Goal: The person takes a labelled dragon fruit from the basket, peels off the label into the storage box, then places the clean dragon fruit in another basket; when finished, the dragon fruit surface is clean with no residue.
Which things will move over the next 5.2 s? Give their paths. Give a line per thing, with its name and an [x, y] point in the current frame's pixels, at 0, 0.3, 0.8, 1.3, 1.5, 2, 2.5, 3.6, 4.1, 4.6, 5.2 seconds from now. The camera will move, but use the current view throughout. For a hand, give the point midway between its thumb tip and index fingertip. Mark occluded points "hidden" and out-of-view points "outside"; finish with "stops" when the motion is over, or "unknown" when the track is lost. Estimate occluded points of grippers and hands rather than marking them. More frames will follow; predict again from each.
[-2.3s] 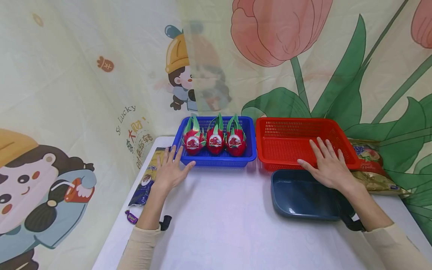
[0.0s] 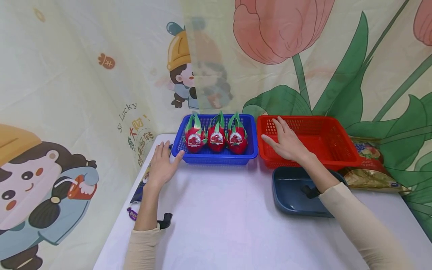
red dragon fruit with green tips: [237, 140] [237, 140] [237, 140] [237, 140] [237, 140] [237, 140] [237, 140] [239, 139] [240, 129] [242, 134] [242, 143]
red and white fruit label: [236, 139] [236, 139] [236, 139] [236, 139] [236, 139] [236, 139] [236, 139] [240, 140] [244, 131] [246, 135] [247, 146]
left hand: [173, 147] [169, 145] [162, 141] [160, 143] [162, 146] [167, 151] stops
right hand: [268, 128] [263, 122] [259, 116] [255, 115] [252, 115] [242, 118] [240, 122] [242, 121] [249, 109] [252, 112] [252, 119]

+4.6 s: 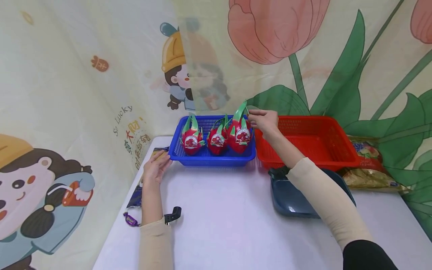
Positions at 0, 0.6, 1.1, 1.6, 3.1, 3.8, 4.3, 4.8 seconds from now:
red dragon fruit with green tips: [239, 136] [239, 145] [240, 152] [239, 165] [239, 195] [238, 195] [238, 199] [238, 201]
red and white fruit label: [243, 137] [243, 148] [245, 156] [245, 170] [246, 201] [244, 200] [244, 203] [245, 204]
left hand: [164, 153] [164, 153] [164, 153] [164, 153] [165, 152] [166, 154] [169, 156] [174, 157]
right hand: [248, 113] [248, 120] [250, 126] [249, 139] [248, 171] [245, 172] [244, 174] [243, 175]

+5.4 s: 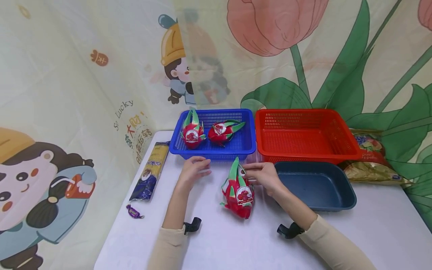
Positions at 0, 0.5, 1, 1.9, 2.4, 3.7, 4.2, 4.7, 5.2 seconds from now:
red and white fruit label: [244, 197] [243, 192] [242, 193] [243, 193] [243, 193] [242, 191] [244, 183] [252, 178] [263, 174]
left hand: [206, 160] [231, 169] [230, 169] [227, 169] [227, 168] [225, 168] stops
right hand: [243, 170] [243, 169] [246, 171] [245, 178] [244, 180] [242, 181] [247, 175] [256, 170] [269, 164]

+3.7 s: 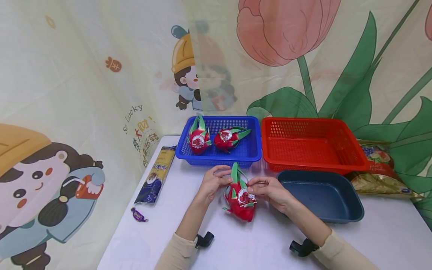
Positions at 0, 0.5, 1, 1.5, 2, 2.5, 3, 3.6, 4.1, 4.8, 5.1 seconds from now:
red and white fruit label: [247, 197] [249, 189] [257, 184] [269, 181] [281, 179] [288, 181] [289, 189] [287, 196] [288, 199] stops
right hand: [247, 188] [252, 181] [262, 177] [275, 171] [286, 169] [292, 172] [294, 181] [294, 185] [296, 184] [274, 176] [264, 173]

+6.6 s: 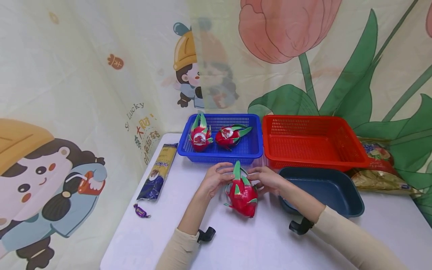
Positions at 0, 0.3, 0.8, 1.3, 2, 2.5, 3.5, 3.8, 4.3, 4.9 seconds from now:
red dragon fruit with green tips: [243, 196] [245, 195] [253, 198] [269, 178] [285, 147] [290, 137] [289, 136] [285, 137] stops
left hand: [232, 170] [231, 168] [231, 166] [237, 163] [254, 162] [265, 161] [267, 156] stops
right hand: [246, 176] [249, 176] [257, 175] [275, 156] [296, 129] [301, 121] [296, 121] [292, 122] stops

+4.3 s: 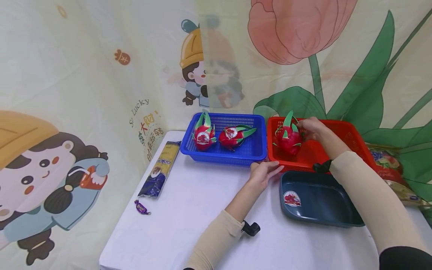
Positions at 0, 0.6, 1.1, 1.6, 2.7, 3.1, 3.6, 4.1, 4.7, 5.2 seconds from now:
left hand: [273, 159] [272, 159] [269, 162] [248, 160] [206, 154] stops
right hand: [296, 125] [296, 127] [300, 121] [294, 111] [255, 122] [244, 127] [240, 130] [242, 129] [245, 130] [242, 122]

